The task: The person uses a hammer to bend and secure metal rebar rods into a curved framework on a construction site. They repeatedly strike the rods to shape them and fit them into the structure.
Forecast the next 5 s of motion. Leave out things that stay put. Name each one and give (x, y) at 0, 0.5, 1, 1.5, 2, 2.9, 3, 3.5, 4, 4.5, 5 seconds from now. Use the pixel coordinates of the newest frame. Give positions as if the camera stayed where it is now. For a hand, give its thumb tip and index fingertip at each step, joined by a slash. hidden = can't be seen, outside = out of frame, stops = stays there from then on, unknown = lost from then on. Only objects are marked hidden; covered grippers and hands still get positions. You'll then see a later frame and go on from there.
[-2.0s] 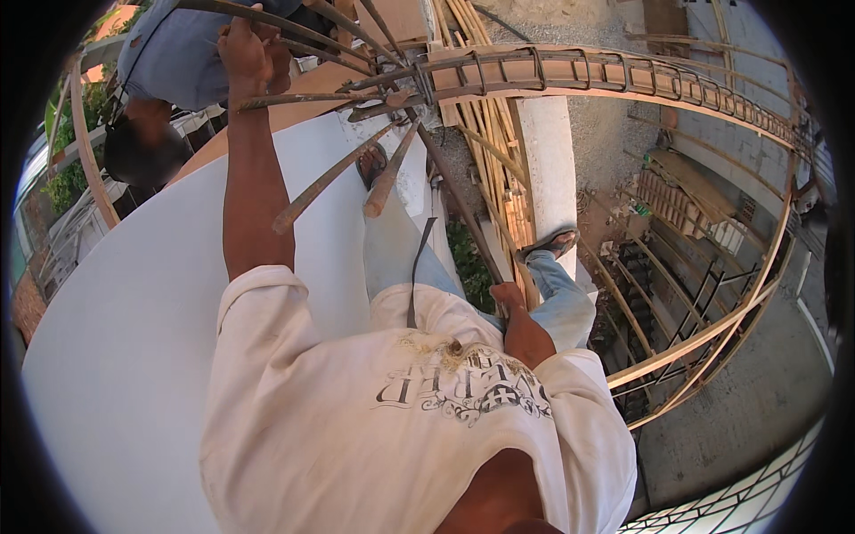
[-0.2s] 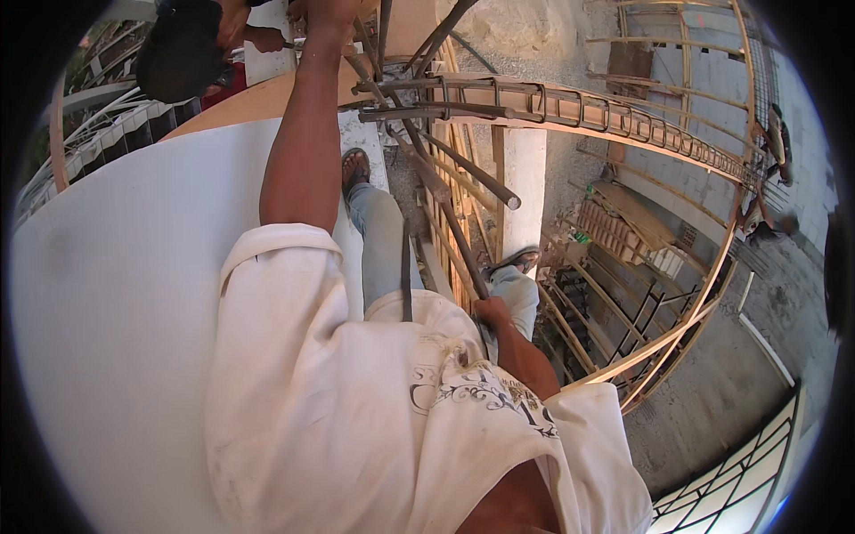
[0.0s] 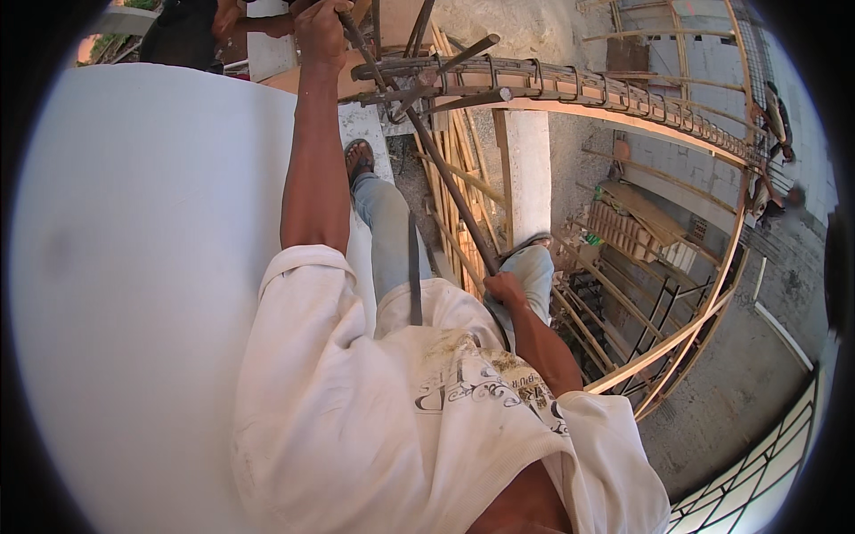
long rusty metal pipe: (457, 203) (459, 211) (465, 218) (457, 208) (445, 213) (464, 219) (479, 221) (575, 210) (527, 235) (563, 207) (591, 194)
left hand: outside/(339, 2) outside outside outside outside outside outside outside outside outside outside
right hand: (488, 287)/(493, 287) (491, 292)/(494, 300) (487, 290)/(495, 292) (486, 291)/(491, 299) (473, 294)/(476, 302) (498, 304)/(503, 309) (532, 317)/(538, 321) (583, 324)/(587, 343) (550, 305)/(542, 327) (572, 229)/(564, 245) (602, 192)/(601, 203)

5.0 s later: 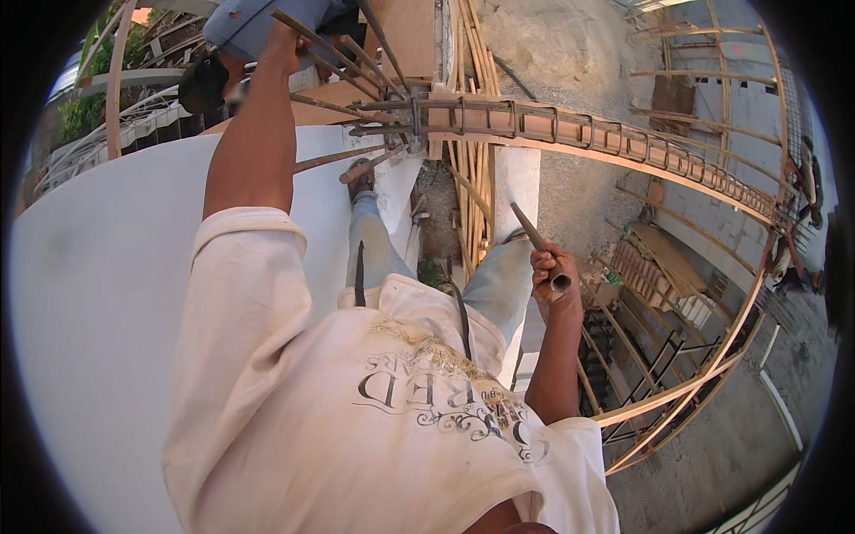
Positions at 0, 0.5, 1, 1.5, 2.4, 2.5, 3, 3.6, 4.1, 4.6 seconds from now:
long rusty metal pipe: (537, 240) (526, 258) (546, 275) (548, 250) (539, 315) (551, 322) (517, 317) (504, 244) (594, 177) (533, 246)
notched steel rebar bending key: hidden hidden hidden hidden (429, 237) (461, 254) (519, 102) (582, 15) (522, 222) (504, 267)
left hand: (296, 23)/(296, 30) (272, 5)/(284, 18) (407, 189)/(402, 197) (399, 155)/(390, 164) (415, 279)/(412, 289) (452, 297)/(452, 298) (543, 81)/(532, 125) outside/(592, 124) unknown
right hand: (550, 240)/(544, 251) (531, 262)/(526, 266) (540, 237)/(529, 230) (552, 246)/(538, 234) (535, 297)/(536, 299) (535, 333)/(539, 334) (472, 381)/(471, 390) (460, 338)/(461, 344) (535, 243)/(535, 246) (521, 212)/(523, 211)

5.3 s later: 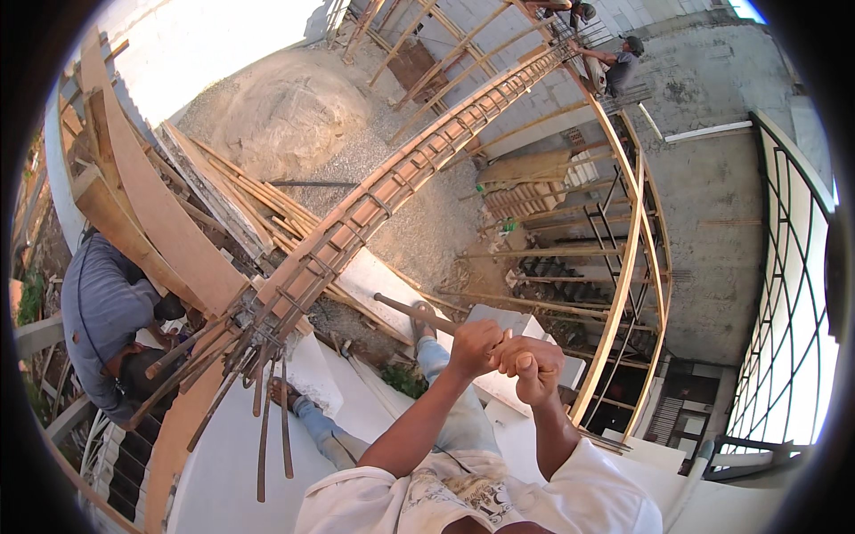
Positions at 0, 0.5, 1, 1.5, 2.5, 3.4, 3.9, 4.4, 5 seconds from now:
long rusty metal pipe: (448, 327) (417, 340) (315, 399) (294, 386) (287, 461) (262, 475) (251, 482) stops
notched steel rebar bending key: (508, 350) (495, 341) (367, 404) (332, 387) (321, 474) (287, 490) (277, 499) (261, 488) (265, 490)
left hand: (511, 337)/(494, 344) (471, 318)/(461, 329) (346, 363)/(341, 376) (329, 352)/(327, 365) (295, 424)/(298, 433) (271, 439)/(264, 433) (258, 445)/(248, 438) (257, 456)/(249, 446) (257, 451)/(254, 446)
right hand: (522, 351)/(509, 369) (527, 349)/(518, 365) (342, 463)/(357, 455) (314, 425)/(324, 428) (318, 530)/(331, 523) outside outside outside/(272, 533) outside

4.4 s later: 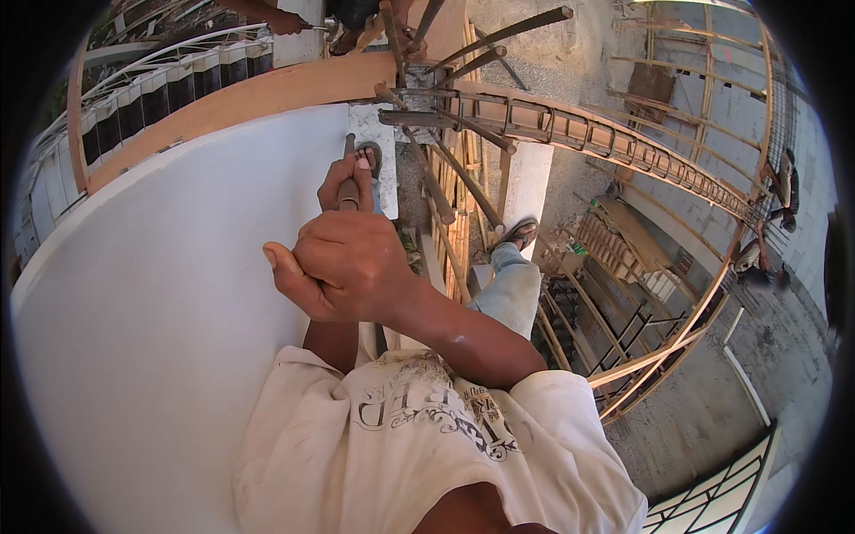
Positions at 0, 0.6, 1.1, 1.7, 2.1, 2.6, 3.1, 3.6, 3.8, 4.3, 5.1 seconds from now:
long rusty metal pipe: (349, 180) (349, 185) (354, 183) (347, 187) (361, 172) (355, 181) (369, 176) (358, 237) (370, 231) (490, 246) (543, 243)
notched steel rebar bending key: (349, 208) (345, 215) (350, 217) (347, 220) (352, 218) (356, 215) (330, 241) (305, 269) (239, 233) (373, 186) (511, 159)
left hand: (360, 179)/(357, 163) (360, 175)/(359, 168) (369, 168)/(370, 168) (360, 179)/(356, 171) (362, 177)/(364, 165) (367, 178)/(365, 169) (372, 183)/(368, 174) (371, 213)/(375, 223) (366, 239)/(376, 266) (531, 322)/(515, 295) (486, 31)/(451, 26)
right hand: (289, 245)/(327, 269) (285, 255)/(321, 274) (296, 262)/(328, 278) (292, 268)/(327, 282) (301, 236)/(325, 251) (314, 250)/(337, 262) (323, 254)/(345, 263) (444, 277)/(445, 251) (452, 257)/(461, 235) (523, 276)/(531, 274) (538, 361)/(543, 366)

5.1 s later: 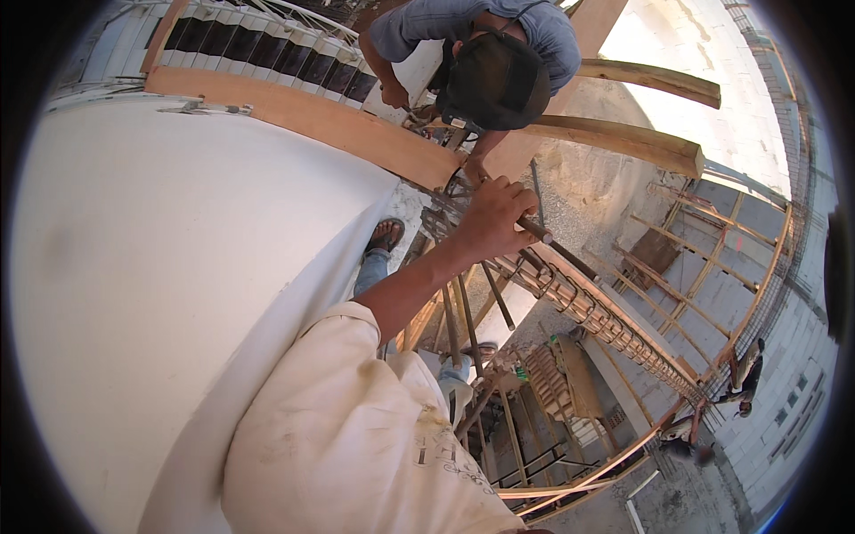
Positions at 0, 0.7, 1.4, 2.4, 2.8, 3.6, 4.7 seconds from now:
long rusty metal pipe: (498, 376) (525, 383) (514, 379) (435, 362) (419, 365) (446, 355) (502, 388)
notched steel rebar bending key: (505, 306) (562, 316) (548, 308) (465, 273) (462, 277) (457, 285) hidden
left hand: (544, 234)/(525, 216) (443, 170)/(442, 173) (426, 156)/(421, 164) (549, 192)/(516, 213) (535, 197)/(500, 220) (546, 204)/(524, 207) unknown
right hand: (454, 458)/(456, 464) (509, 412)/(507, 421) (504, 400)/(506, 403) (420, 376)/(421, 377) (412, 351)/(416, 351) (437, 348)/(438, 352) (500, 381)/(501, 389)

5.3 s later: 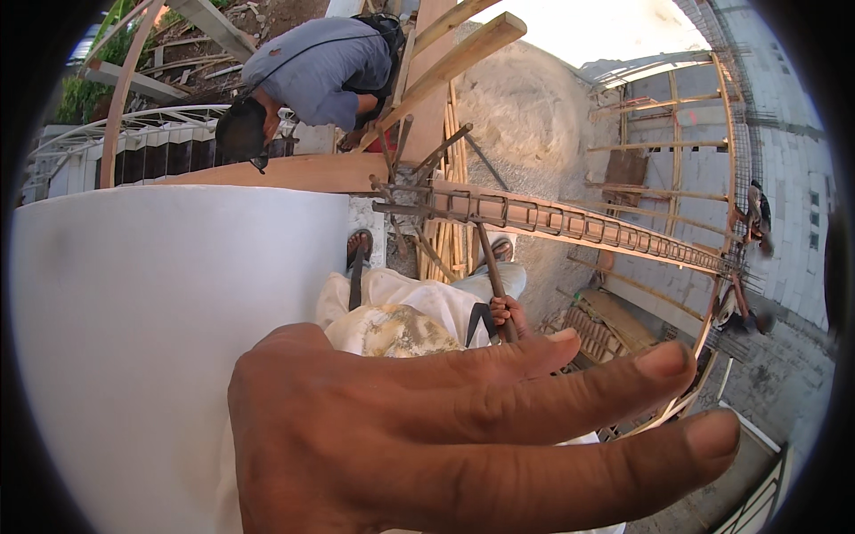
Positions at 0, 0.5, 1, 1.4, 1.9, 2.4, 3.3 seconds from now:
long rusty metal pipe: (498, 287) (492, 272) (501, 301) (502, 308) (503, 318) stops

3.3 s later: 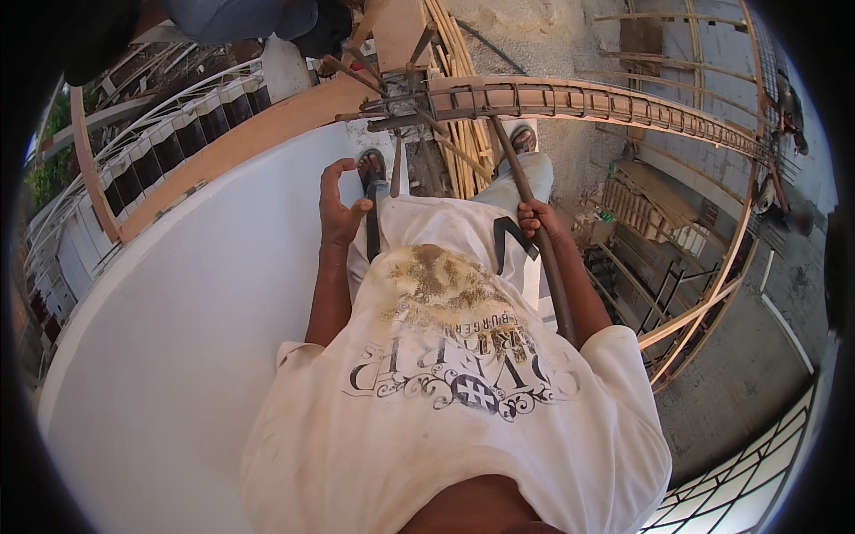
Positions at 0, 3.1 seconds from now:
long rusty metal pipe: (537, 224) outside
left hand: (358, 187)/(353, 161) (331, 56)/(326, 58)

